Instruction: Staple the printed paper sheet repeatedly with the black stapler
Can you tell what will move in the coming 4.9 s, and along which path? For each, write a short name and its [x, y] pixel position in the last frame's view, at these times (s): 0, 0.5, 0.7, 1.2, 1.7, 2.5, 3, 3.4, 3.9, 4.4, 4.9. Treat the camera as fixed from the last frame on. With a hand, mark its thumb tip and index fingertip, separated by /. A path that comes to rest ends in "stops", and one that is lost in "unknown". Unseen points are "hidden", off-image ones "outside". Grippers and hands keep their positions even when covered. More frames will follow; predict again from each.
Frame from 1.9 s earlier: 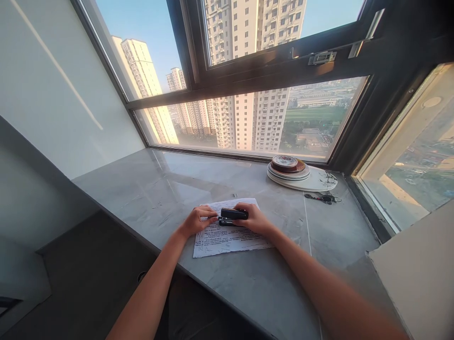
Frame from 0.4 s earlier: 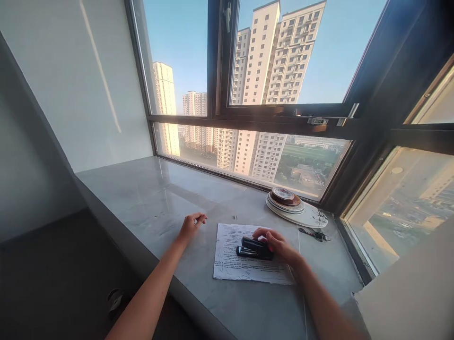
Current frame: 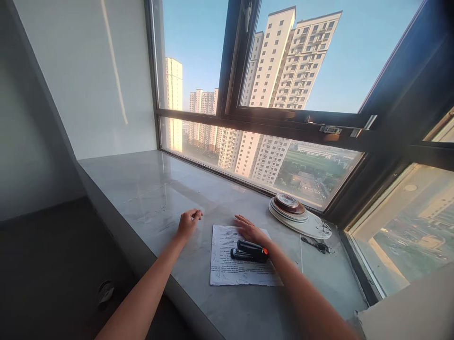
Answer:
black stapler: [249, 252] [249, 252] [249, 252] [249, 252] [249, 252] [249, 252] [215, 249] [262, 243] [262, 245] [261, 248] [259, 255]
printed paper sheet: [243, 257] [200, 250] [206, 250] [214, 254] stops
left hand: [201, 210]/[203, 217] [175, 206]/[178, 210] [182, 208]/[185, 214] [195, 217]/[196, 219] [199, 221]/[203, 216] [199, 221]/[200, 222] stops
right hand: [238, 231]/[232, 223] [201, 225]/[195, 216] [210, 226]/[203, 217] [219, 227]/[214, 224] [221, 228]/[214, 224] [219, 227]/[214, 224] [213, 236]/[209, 223] [260, 243]/[255, 228] [261, 244]/[255, 237] [256, 242]/[252, 238] [253, 238]/[253, 253]

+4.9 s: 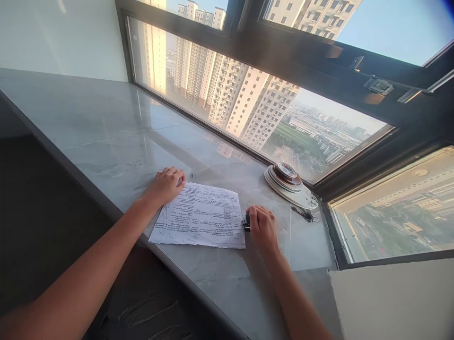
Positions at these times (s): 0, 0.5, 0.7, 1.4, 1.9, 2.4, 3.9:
black stapler: [250, 221] [248, 221] [246, 222] [260, 225] [264, 216] [266, 206] [205, 203]
left hand: [184, 182]/[183, 182] [184, 182]/[183, 184] [184, 182]/[183, 184] [184, 182]/[183, 184] [184, 181]/[183, 183] [178, 179]/[183, 181] [172, 180]/[179, 182]
right hand: [252, 207]/[249, 221] [250, 205]/[248, 223] [248, 206]/[248, 224] [241, 210]/[242, 218] [271, 202]/[270, 211] [266, 207]/[269, 200] [223, 196]/[217, 194]

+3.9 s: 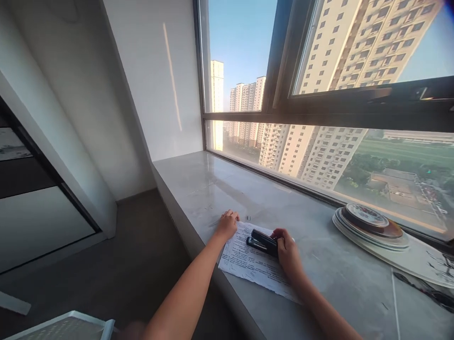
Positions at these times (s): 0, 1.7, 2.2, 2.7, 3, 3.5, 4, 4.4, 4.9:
right hand: [279, 238]/[273, 235] outside unknown

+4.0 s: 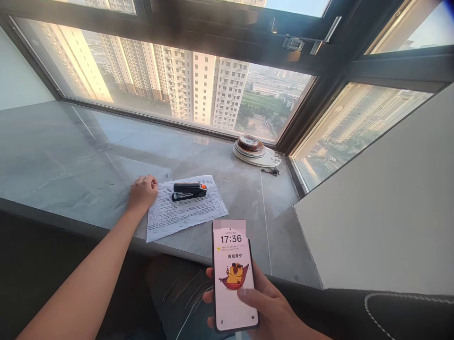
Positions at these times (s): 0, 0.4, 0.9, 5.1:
right hand: [244, 286]/[226, 249] [245, 289]/[227, 247] [244, 295]/[229, 247] [240, 265]/[243, 284]

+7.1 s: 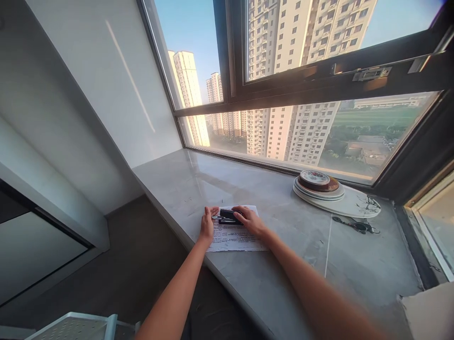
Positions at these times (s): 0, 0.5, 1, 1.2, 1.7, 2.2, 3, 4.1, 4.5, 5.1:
black stapler: [231, 217] [226, 214] [234, 212] [236, 220] [235, 226] stops
small strip of staples: [223, 200] [223, 200] [223, 200] [223, 200] [223, 200] [223, 200] [223, 200] [223, 200] [223, 200] [249, 202]
left hand: [207, 206]/[219, 208] [203, 206]/[213, 205] [211, 211]/[213, 208] [210, 210]/[210, 208] [241, 198]/[240, 198] [247, 201]/[248, 200] [218, 206]/[225, 200] [219, 206]/[221, 206] [235, 195]/[236, 196] [248, 204]/[250, 202]
right hand: [236, 215]/[232, 211] [233, 223]/[222, 220] [235, 217]/[234, 211] [239, 223]/[239, 217] [240, 229]/[241, 222] stops

